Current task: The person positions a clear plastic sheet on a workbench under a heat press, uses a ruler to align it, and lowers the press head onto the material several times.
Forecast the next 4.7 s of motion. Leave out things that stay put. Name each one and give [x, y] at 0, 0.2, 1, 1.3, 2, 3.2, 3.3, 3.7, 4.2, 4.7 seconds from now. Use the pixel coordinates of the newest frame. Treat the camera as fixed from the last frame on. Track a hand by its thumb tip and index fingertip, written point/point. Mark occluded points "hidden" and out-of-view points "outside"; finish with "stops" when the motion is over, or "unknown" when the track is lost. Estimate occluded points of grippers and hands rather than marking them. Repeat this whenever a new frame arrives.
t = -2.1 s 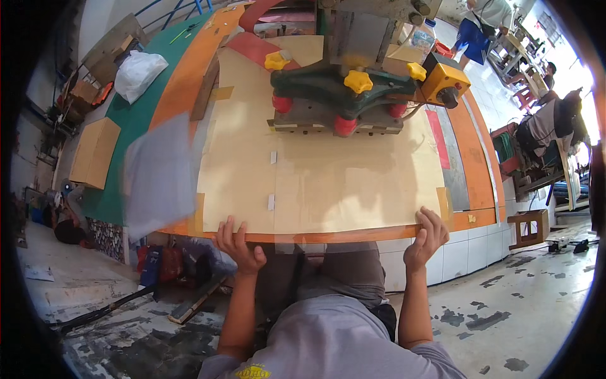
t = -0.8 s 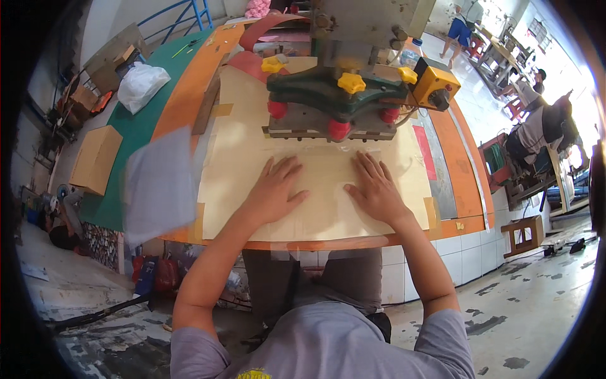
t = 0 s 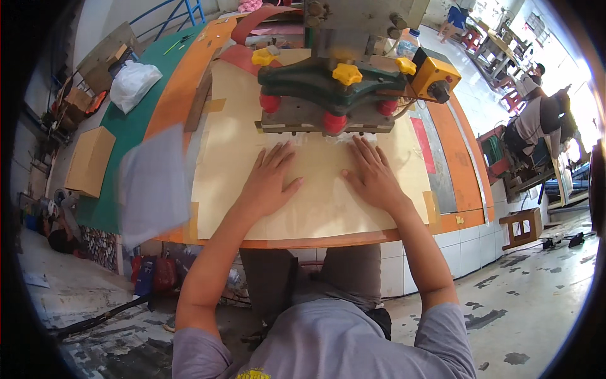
clear plastic sheet: [322, 189] [321, 189] [321, 189] [321, 189] [321, 189] [324, 188] [323, 188] [326, 228] [332, 210] [366, 127]
left hand: [300, 179]/[291, 150] [280, 205]/[274, 175] [242, 244]/[231, 221] [244, 243]/[231, 221] [245, 245]/[232, 222] [246, 245]/[234, 224] [246, 246]/[234, 224] [274, 224]/[266, 206] [296, 191]/[293, 171] [273, 111]/[277, 111]
right hand: [346, 169]/[354, 141] [362, 192]/[369, 165] [405, 222]/[404, 207] [406, 226]/[403, 207] [404, 228]/[402, 208] [357, 217]/[356, 211] [360, 221]/[360, 217] [370, 272]/[371, 255] [384, 195]/[385, 177] [472, 142]/[468, 133]

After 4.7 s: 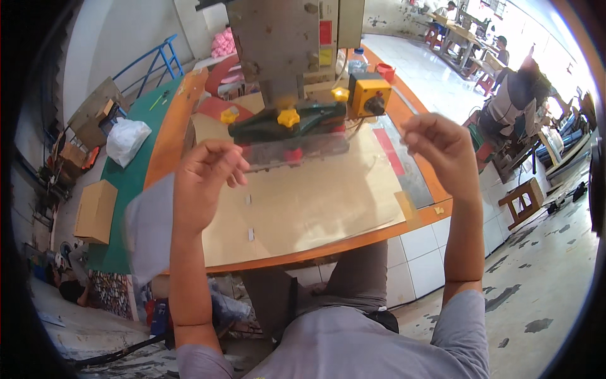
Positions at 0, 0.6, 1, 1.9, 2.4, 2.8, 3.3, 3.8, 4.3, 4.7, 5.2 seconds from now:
clear plastic sheet: [317, 149] [296, 99] [306, 103] [314, 106] [301, 85] [295, 82] [294, 64] [299, 69] [365, 153] [349, 240] [348, 243]
long steel ruler: [417, 118] [417, 118] [417, 118] [417, 118] [417, 118] [417, 118] [417, 118] [417, 118] [417, 118] [417, 118] [427, 127]
left hand: [235, 153]/[239, 152] [185, 103]/[196, 105] [192, 109]/[206, 107] [212, 118]/[204, 89] [194, 95]/[191, 80] [189, 93]/[185, 81] [184, 75]/[183, 62] [186, 74]/[189, 61] [342, 157]/[334, 118] [333, 192]/[335, 189] [315, 216]/[322, 213]
right hand: [406, 135]/[403, 128] [405, 92]/[399, 78] [414, 90]/[410, 78] [420, 92]/[417, 79] [410, 70]/[406, 57] [407, 63]/[399, 56] [413, 51]/[407, 44] [413, 55]/[408, 48] [393, 114]/[384, 99] [435, 123]/[436, 123] [458, 171]/[459, 165]

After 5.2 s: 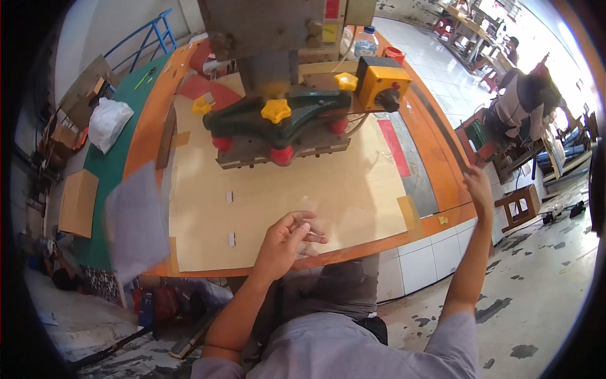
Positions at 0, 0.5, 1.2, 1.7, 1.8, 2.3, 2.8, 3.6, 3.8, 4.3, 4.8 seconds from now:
clear plastic sheet: [341, 251] [335, 250] [328, 251] [328, 250] [330, 249] [327, 236] stops
long steel ruler: [443, 128] [379, 255] [376, 245] [376, 245] [378, 245] [389, 235] [377, 272] [381, 271] [380, 269] stops
left hand: [305, 221]/[312, 216] [294, 233]/[308, 222] [292, 242]/[305, 229] [290, 243]/[304, 231] [291, 242]/[305, 230] [272, 202]/[257, 181] [298, 290]/[305, 279] [296, 294]/[303, 279] stops
right hand: [464, 173]/[465, 166] [455, 258]/[459, 260] [449, 247]/[452, 247] [449, 246]/[453, 246] [449, 247]/[454, 246] [446, 247]/[449, 249] [444, 258]/[448, 257] [444, 252]/[448, 249] [443, 249]/[447, 245] [442, 246]/[447, 240] [439, 243]/[444, 239]

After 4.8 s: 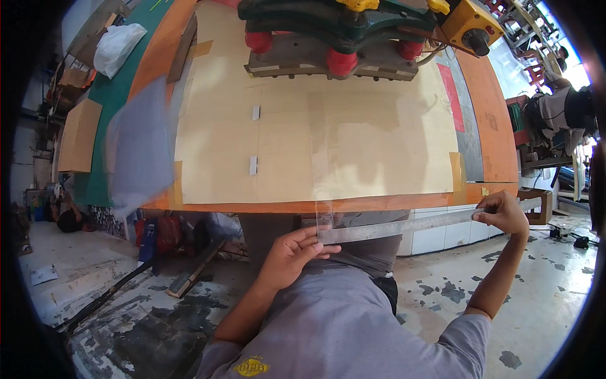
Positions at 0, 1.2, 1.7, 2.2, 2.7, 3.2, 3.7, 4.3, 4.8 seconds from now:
clear plastic sheet: [364, 171] [363, 171] [360, 172] [352, 185] [385, 242] hidden hidden hidden hidden
long steel ruler: [417, 224] [521, 107] [489, 81] [496, 93] [501, 114] stops
left hand: [320, 241]/[329, 224] [317, 232]/[322, 223] [298, 226]/[303, 223] [291, 243]/[281, 235] [388, 308]/[422, 308] [426, 290]/[441, 289] [171, 179]/[166, 163] [166, 192]/[155, 172] [171, 194]/[159, 182]
right hand: [474, 216]/[479, 214] [520, 167]/[518, 163] [491, 101]/[496, 97] [497, 106]/[503, 102] [425, 298]/[415, 286] [471, 268]/[470, 264] [415, 238]/[414, 236] [430, 244]/[430, 240] [397, 219]/[398, 216]

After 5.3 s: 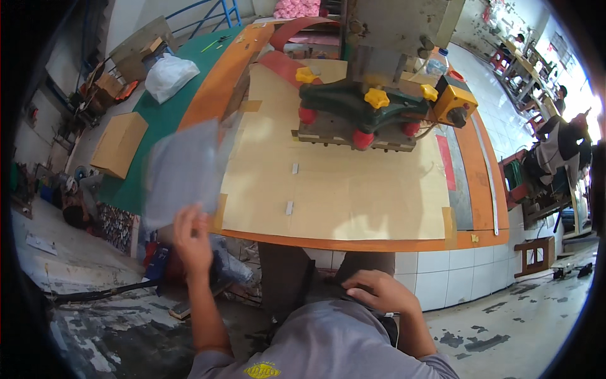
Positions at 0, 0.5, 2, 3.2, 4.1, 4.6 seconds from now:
clear plastic sheet: [192, 175] [354, 230] [349, 201] [346, 201] stops
left hand: [205, 215]/[200, 207] [333, 271]/[330, 240] [296, 224]/[301, 202] unknown
right hand: [350, 291]/[348, 284] [398, 260]/[399, 250] [401, 222]/[405, 202] [402, 220]/[406, 201] [405, 226]/[408, 207] [413, 250]/[413, 226]

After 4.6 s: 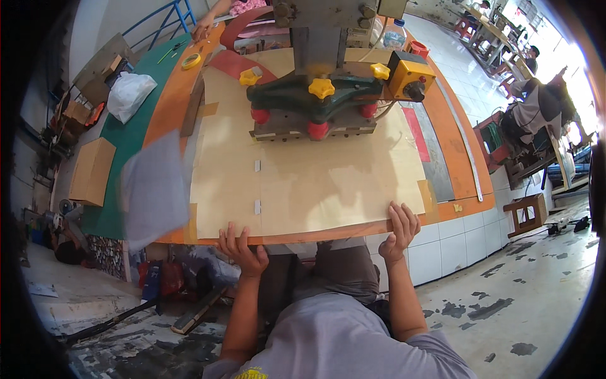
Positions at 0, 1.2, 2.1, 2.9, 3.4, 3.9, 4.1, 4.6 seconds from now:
left hand: [260, 243]/[244, 225] [250, 151]/[247, 137] [283, 181]/[278, 154] [288, 172]/[284, 144] [285, 172]/[282, 144] [258, 227]/[253, 202] [244, 227]/[236, 207] [241, 228]/[237, 211]
right hand: [393, 230]/[390, 205] [374, 142]/[375, 126] [353, 172]/[358, 144] [347, 164]/[353, 137] [347, 164]/[352, 137] [390, 202]/[393, 182] [392, 202]/[394, 184] [395, 202]/[395, 191]

